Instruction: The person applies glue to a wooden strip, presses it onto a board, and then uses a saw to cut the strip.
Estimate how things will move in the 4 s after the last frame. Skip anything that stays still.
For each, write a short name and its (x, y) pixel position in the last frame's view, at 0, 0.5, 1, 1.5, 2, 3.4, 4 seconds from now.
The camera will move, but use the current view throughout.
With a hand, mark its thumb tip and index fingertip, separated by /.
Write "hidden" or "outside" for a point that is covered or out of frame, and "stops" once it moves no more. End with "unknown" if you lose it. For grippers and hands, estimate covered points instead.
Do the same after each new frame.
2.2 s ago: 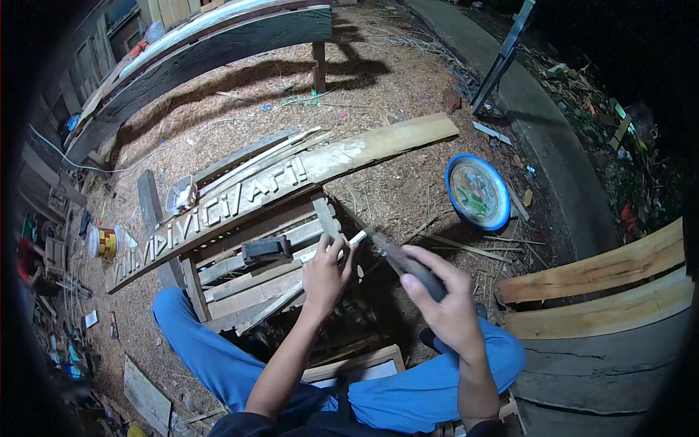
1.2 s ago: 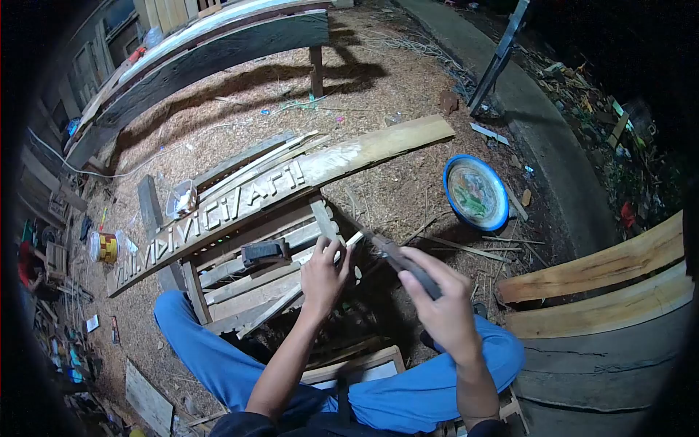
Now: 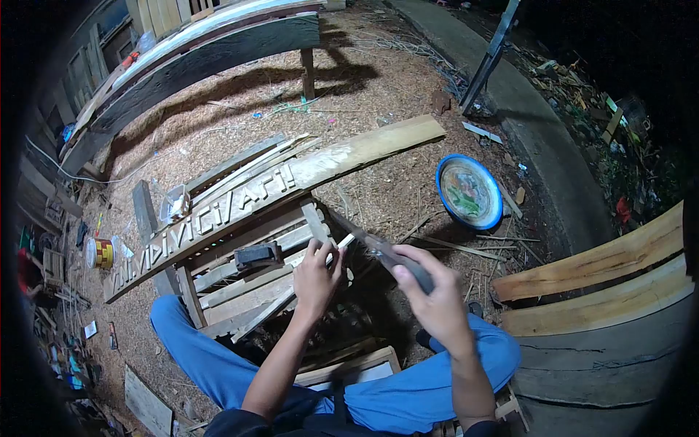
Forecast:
right hand: (398, 268)/(397, 246) (386, 276)/(384, 252) (391, 266)/(391, 246) (384, 265)/(383, 246) (391, 272)/(392, 255) (398, 266)/(390, 257) (398, 280)/(398, 261)

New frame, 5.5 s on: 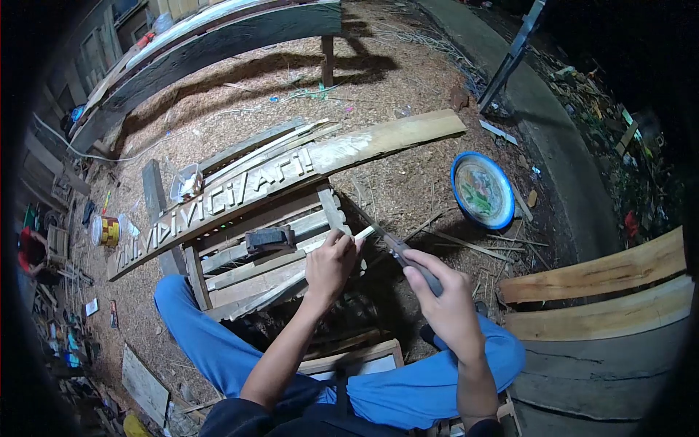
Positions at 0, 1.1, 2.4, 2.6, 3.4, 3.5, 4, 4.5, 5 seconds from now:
hand saw with dark handle: (393, 244) (394, 241) (393, 235) (395, 237) (386, 234) stops
thin pale wooden strip: (304, 275) (296, 269) (299, 262) (302, 259) (302, 271) stops
left hand: (362, 240)/(349, 246) (351, 235)/(334, 232) (350, 237)/(349, 225) (348, 245)/(362, 220) (352, 249)/(365, 220) stops
right hand: (407, 270)/(409, 252) (408, 266)/(409, 248) (417, 264)/(416, 247) (417, 266)/(417, 250) (407, 265)/(408, 243) (407, 267)/(408, 244) (404, 256)/(404, 236) unknown

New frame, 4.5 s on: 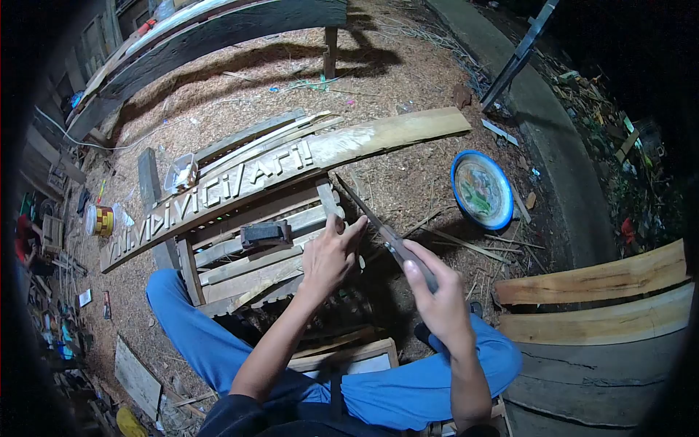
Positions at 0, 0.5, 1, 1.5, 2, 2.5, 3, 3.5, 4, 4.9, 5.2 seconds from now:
hand saw with dark handle: (385, 231) (387, 233) (382, 228) (383, 234) (382, 227) (389, 234) (384, 230) (393, 237) (389, 231) (396, 242) (392, 237)

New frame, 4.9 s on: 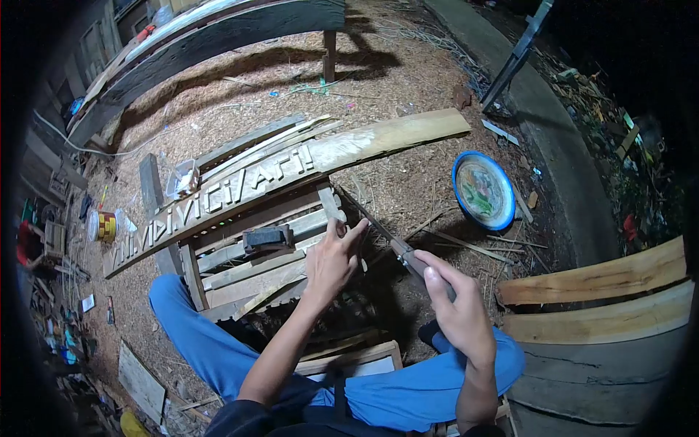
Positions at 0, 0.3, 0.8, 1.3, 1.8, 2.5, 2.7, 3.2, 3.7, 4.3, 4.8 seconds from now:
hand saw with dark handle: (398, 245) (393, 241) (383, 230) (393, 239) (385, 233) (384, 227) (398, 238) (383, 229) (391, 241) (389, 236) (385, 231)
right hand: (425, 265)/(418, 251) (421, 263)/(414, 246) (410, 252)/(406, 237) (422, 262)/(418, 246) (414, 257)/(410, 241) (412, 246)/(412, 242) (430, 255)/(428, 250) (411, 251)/(411, 245) (417, 263)/(418, 254) (415, 260)/(414, 250) (415, 253)/(408, 243)

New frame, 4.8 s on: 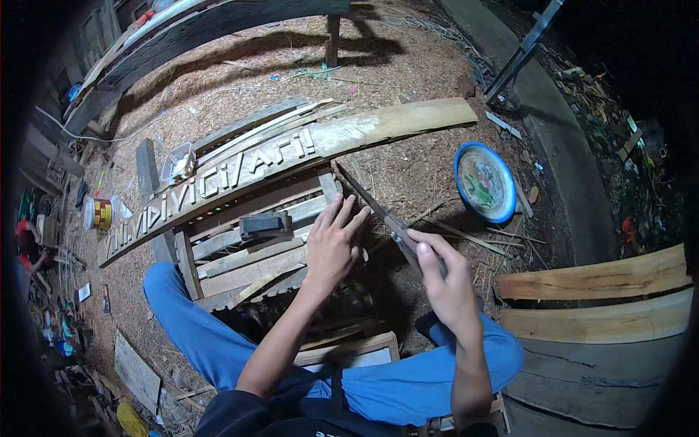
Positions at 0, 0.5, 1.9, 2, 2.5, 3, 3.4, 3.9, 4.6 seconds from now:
hand saw with dark handle: (390, 221) (396, 222) (399, 222) (405, 225) (425, 224) (415, 229) (402, 231) (388, 225) (388, 226)
left hand: (351, 242)/(368, 206) (350, 241)/(367, 205) (347, 243)/(365, 203) (347, 243)/(364, 203) (347, 239)/(364, 202) (360, 230)/(366, 207) (356, 235)/(367, 208) stops
right hand: (421, 244)/(413, 233) (429, 245)/(418, 236) (434, 239)/(422, 232) (441, 239)/(428, 232) (460, 240)/(450, 235) (451, 252)/(444, 242) (435, 261)/(430, 243) (411, 258)/(410, 239) (415, 259)/(416, 244)

